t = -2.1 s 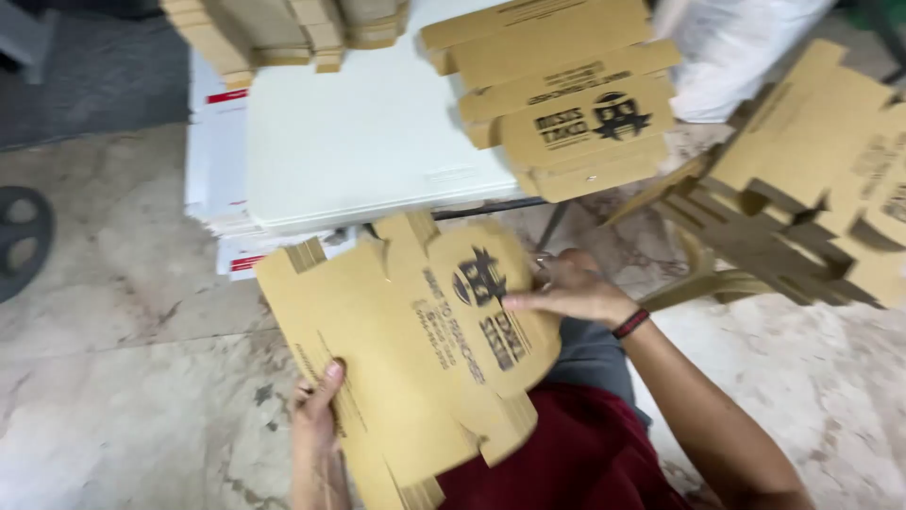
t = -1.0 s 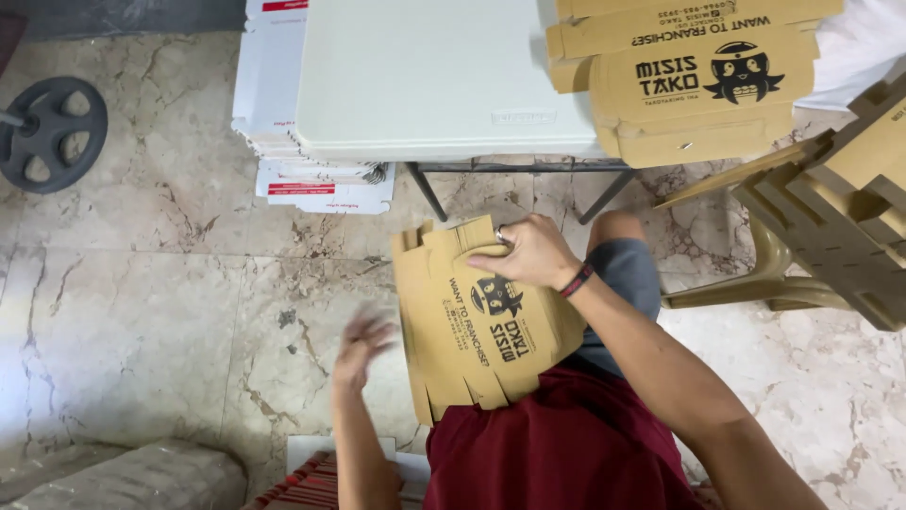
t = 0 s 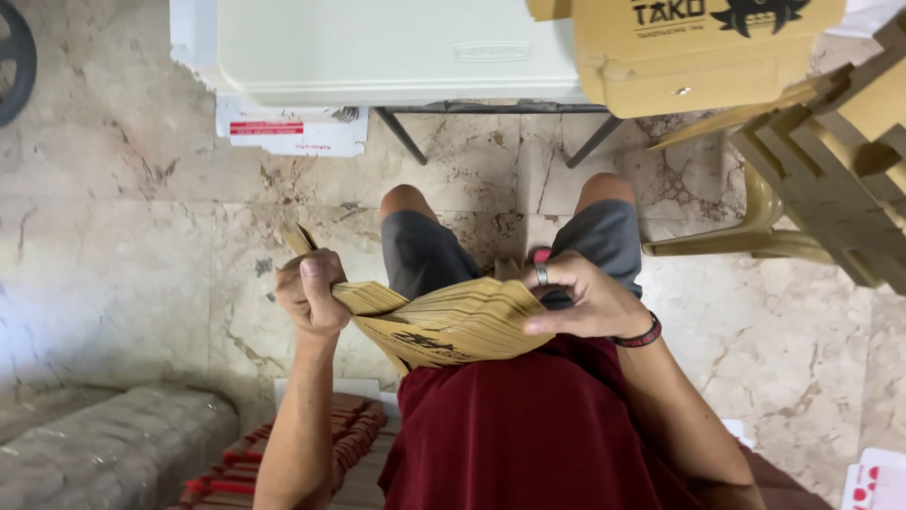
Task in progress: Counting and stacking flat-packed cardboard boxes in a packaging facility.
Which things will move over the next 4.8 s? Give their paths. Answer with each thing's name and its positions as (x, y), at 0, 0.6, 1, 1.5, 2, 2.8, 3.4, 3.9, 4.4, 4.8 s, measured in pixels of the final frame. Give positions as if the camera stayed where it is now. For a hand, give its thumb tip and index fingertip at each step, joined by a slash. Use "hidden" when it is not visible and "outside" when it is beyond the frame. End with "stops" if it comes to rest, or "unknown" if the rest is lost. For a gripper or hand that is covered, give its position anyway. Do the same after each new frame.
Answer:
bundle of flat brown printed cardboard boxes: (432, 320) (420, 324) (420, 319) stops
left hand: (309, 260)/(340, 305) (282, 283)/(325, 320) (290, 283)/(323, 315) (292, 276)/(323, 312) (298, 274)/(325, 312) (294, 273)/(323, 310) (301, 268)/(326, 309) stops
right hand: (522, 331)/(505, 306) (499, 319)/(498, 324) (492, 294)/(467, 281) (492, 315)/(470, 283) (489, 314)/(459, 279) (496, 300)/(471, 273) (483, 332)/(454, 288) (482, 302)/(460, 287) (487, 332)/(466, 294) (491, 326)/(469, 293)

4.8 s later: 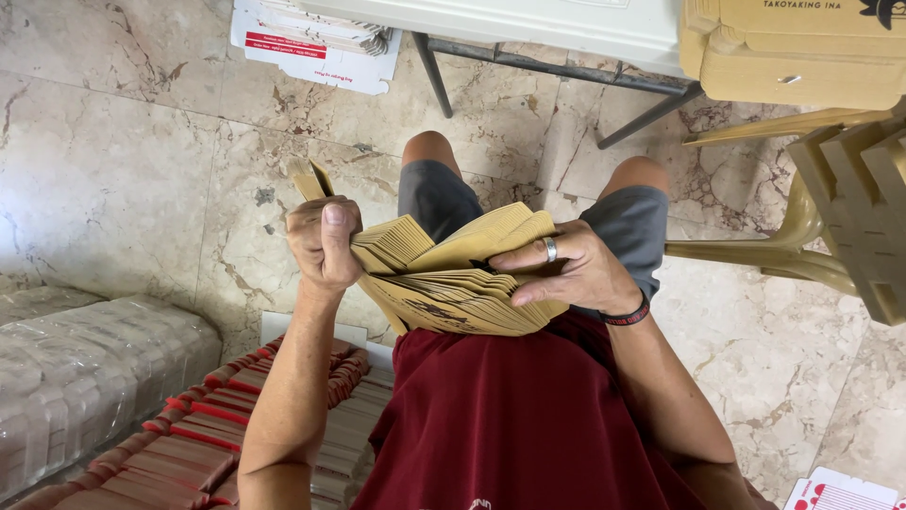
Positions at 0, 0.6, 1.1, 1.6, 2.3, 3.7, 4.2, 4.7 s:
bundle of flat brown printed cardboard boxes: (439, 278) (438, 278) (439, 277) (433, 275) (455, 264) outside outside outside
stack of flat brown printed cardboard boxes: (793, 42) (793, 42) (793, 42) (793, 42) (793, 42) outside outside outside
left hand: (334, 208)/(351, 252) (338, 205)/(354, 252) (343, 204)/(354, 253) (378, 195)/(378, 246) (341, 229)/(348, 204) outside outside outside
right hand: (519, 303)/(503, 263) (517, 327)/(496, 255) (509, 310)/(500, 256) (498, 269)/(517, 181) (520, 231)/(531, 239) outside outside outside

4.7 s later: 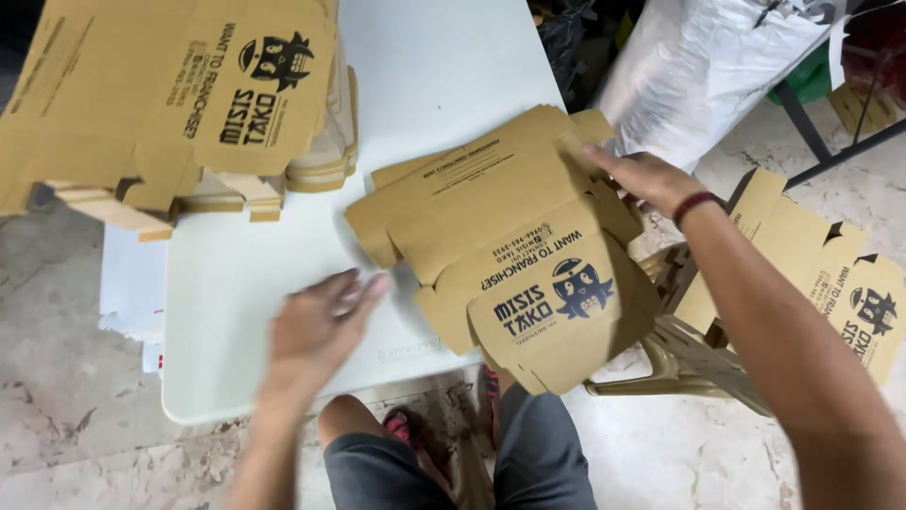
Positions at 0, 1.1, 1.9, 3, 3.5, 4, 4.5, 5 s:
stack of flat brown printed cardboard boxes: (503, 241) (542, 258) (530, 180) (518, 193) (523, 203) (523, 262) (532, 296) (513, 282)
left hand: (386, 282)/(364, 271) (476, 247)/(441, 242) (398, 248)/(375, 230) (380, 258)/(325, 187) (402, 275)/(353, 209) (437, 215)/(437, 195) (447, 258)/(467, 205) (388, 369)/(370, 386)
right hand: (577, 143)/(613, 170) (624, 236)/(619, 220) (661, 214)/(661, 170) (654, 180)/(661, 189) (651, 181)/(657, 178) (642, 267)/(655, 272) (649, 320)/(643, 318) (644, 325)/(649, 241)

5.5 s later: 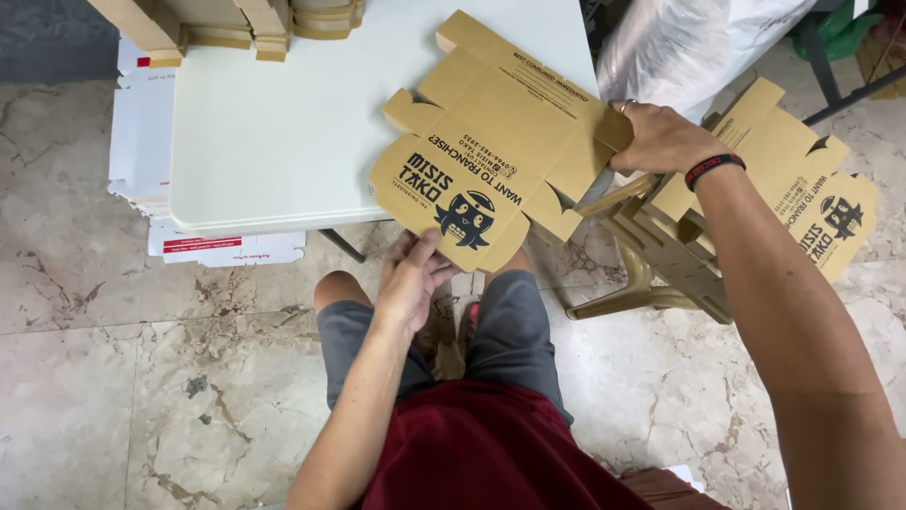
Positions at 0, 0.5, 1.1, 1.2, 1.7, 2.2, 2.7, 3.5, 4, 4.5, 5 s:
stack of flat brown printed cardboard boxes: (495, 142) (487, 156) (487, 172) (489, 171) (488, 167) (495, 169) (494, 175) (505, 223) (815, 196) stops
left hand: (432, 226)/(440, 222) (414, 229)/(416, 224) (397, 240)/(395, 226) (398, 241)/(396, 225) (396, 238)/(395, 222) (401, 244)/(397, 225) (402, 244)/(395, 225) (393, 256)/(389, 235) (710, 140)/(689, 111) (731, 131)/(712, 116) (731, 141)/(723, 138)
right hand: (596, 178)/(620, 116) (600, 218)/(614, 174) (606, 176)/(601, 155) (607, 174)/(602, 154) (615, 161)/(606, 153) (628, 251)/(649, 217) (611, 161)/(613, 165) (612, 215)/(609, 218) (905, 285)/(894, 280) (887, 252)/(878, 256) (875, 252)/(860, 268)

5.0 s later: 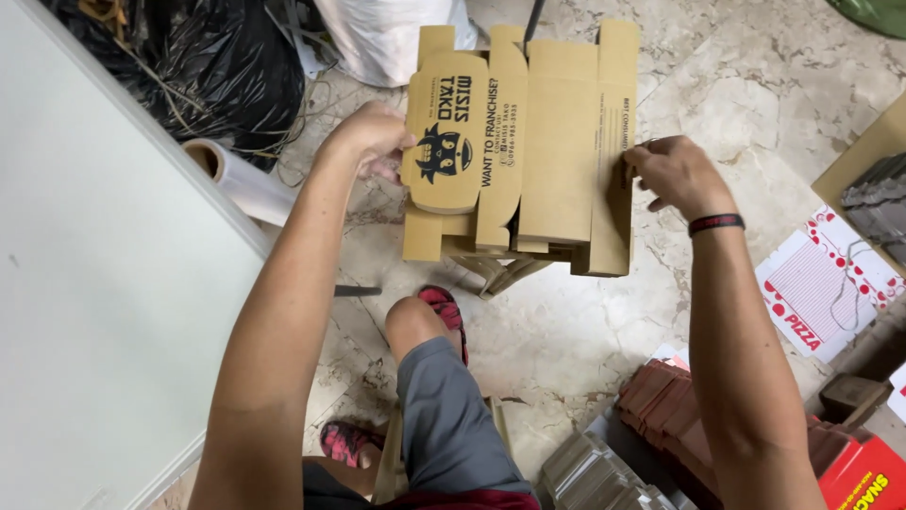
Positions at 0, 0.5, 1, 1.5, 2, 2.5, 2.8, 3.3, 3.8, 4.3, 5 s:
stack of flat brown printed cardboard boxes: (524, 142) (519, 144) (513, 138) (508, 158) (520, 148) (516, 156) (514, 166) (516, 169) (518, 169) (514, 175) (473, 168)
left hand: (415, 139)/(416, 127) (427, 128)/(416, 114) (429, 122)/(420, 124) (504, 270)/(508, 261) (528, 256)/(518, 250) (529, 249)/(513, 242) (531, 248)/(509, 241) (534, 248)/(513, 238) (536, 246)/(518, 236) (534, 241)/(517, 233) (468, 376)/(468, 373)
right hand: (625, 156)/(631, 168) (601, 128)/(623, 158) (583, 106)/(623, 136) (704, 216)/(690, 215) (605, 265)/(603, 253) (599, 262)/(598, 253) (624, 265)/(609, 263) (614, 246)/(631, 220) (620, 237)/(628, 213) (618, 233)/(625, 210) (666, 252)/(658, 257)

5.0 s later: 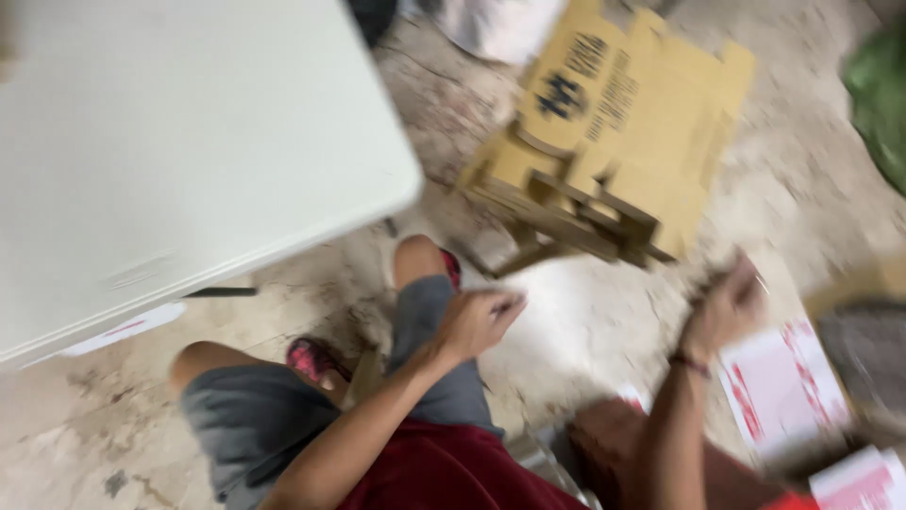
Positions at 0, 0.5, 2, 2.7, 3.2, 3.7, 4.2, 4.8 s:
left hand: (522, 300)/(516, 301) outside outside outside outside outside (5, 244)/outside outside
right hand: (732, 258)/(715, 266) (348, 320)/(369, 280) outside outside outside outside outside (141, 87)/outside

